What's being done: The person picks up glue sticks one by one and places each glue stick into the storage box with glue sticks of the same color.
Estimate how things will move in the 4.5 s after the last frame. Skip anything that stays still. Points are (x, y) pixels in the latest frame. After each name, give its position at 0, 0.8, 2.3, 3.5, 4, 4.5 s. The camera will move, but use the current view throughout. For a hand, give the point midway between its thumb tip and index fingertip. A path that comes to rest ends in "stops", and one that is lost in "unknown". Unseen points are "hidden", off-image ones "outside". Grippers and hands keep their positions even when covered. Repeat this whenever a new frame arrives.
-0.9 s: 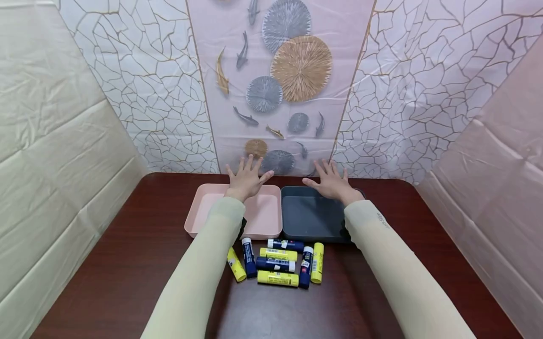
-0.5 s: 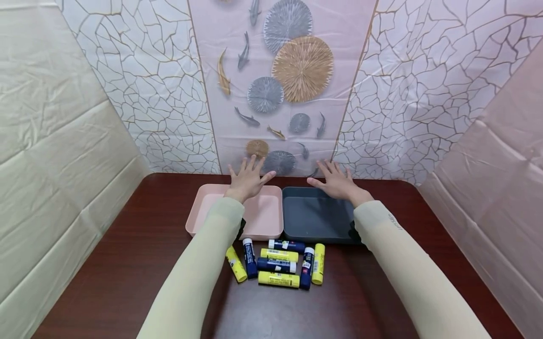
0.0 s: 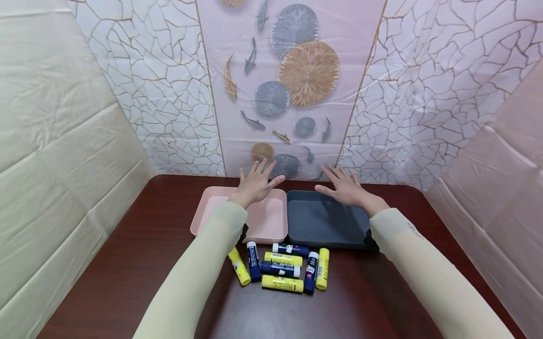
right hand: (324, 176) (331, 180) (356, 190) (376, 200) (381, 205) (383, 208)

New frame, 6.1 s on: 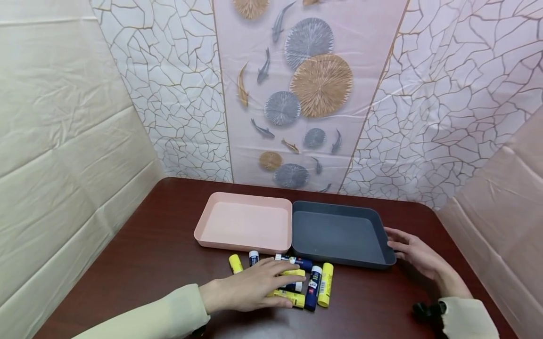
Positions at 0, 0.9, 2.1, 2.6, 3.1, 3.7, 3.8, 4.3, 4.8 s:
yellow glue stick: (286, 297) (286, 297) (285, 303) (285, 304) (286, 302) (286, 291) (287, 286) (285, 272) (281, 258)
left hand: (304, 288) (300, 296) (297, 302) (296, 303) (296, 302) (295, 290) (295, 285) (293, 271) (290, 259)

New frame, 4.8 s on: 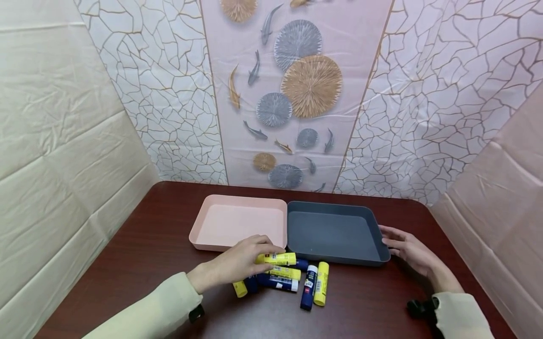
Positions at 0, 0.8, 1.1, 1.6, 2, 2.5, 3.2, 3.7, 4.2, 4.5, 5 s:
yellow glue stick: (276, 258) (273, 227) (271, 218) (266, 206) (264, 199) (262, 198) (261, 203) (261, 210) (260, 214) (258, 212) (257, 208)
left hand: (284, 259) (281, 229) (280, 219) (274, 208) (272, 200) (269, 197) (269, 204) (267, 210) (267, 213) (264, 212) (264, 204)

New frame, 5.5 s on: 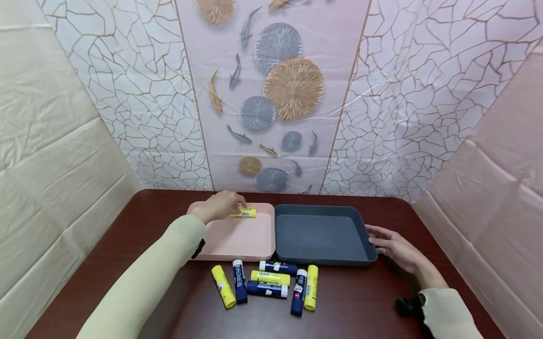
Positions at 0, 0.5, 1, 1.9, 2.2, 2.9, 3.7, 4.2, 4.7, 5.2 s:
left hand: (249, 210) (250, 214) (252, 219) (249, 243) (243, 253) (232, 280) (229, 289) (226, 291) stops

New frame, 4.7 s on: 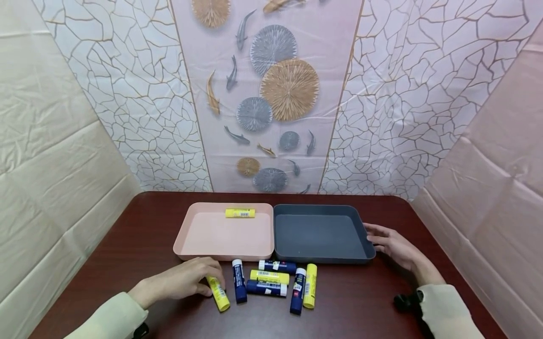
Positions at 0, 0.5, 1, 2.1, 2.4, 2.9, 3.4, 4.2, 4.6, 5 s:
yellow glue stick: (217, 291) (215, 289) (220, 280) (229, 243) (233, 235) (233, 228) (230, 226) (234, 220) (239, 216) (243, 213)
left hand: (225, 289) (223, 289) (230, 282) (239, 243) (243, 235) (242, 228) (240, 226) (242, 220) (247, 217) (251, 214)

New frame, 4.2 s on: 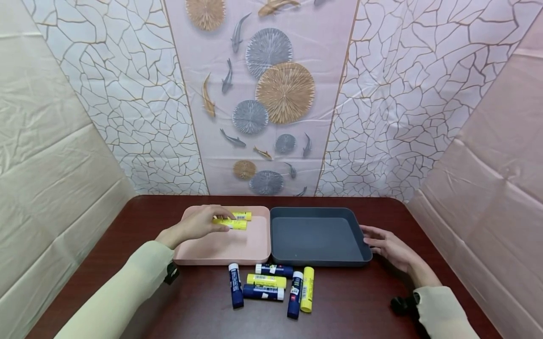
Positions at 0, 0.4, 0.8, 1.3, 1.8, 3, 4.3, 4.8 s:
yellow glue stick: (230, 223) (235, 219) (239, 216) (239, 216) (238, 218) (238, 222) stops
left hand: (239, 223) (244, 220) (247, 217) (247, 216) (247, 218) (247, 222) (249, 230) (245, 248)

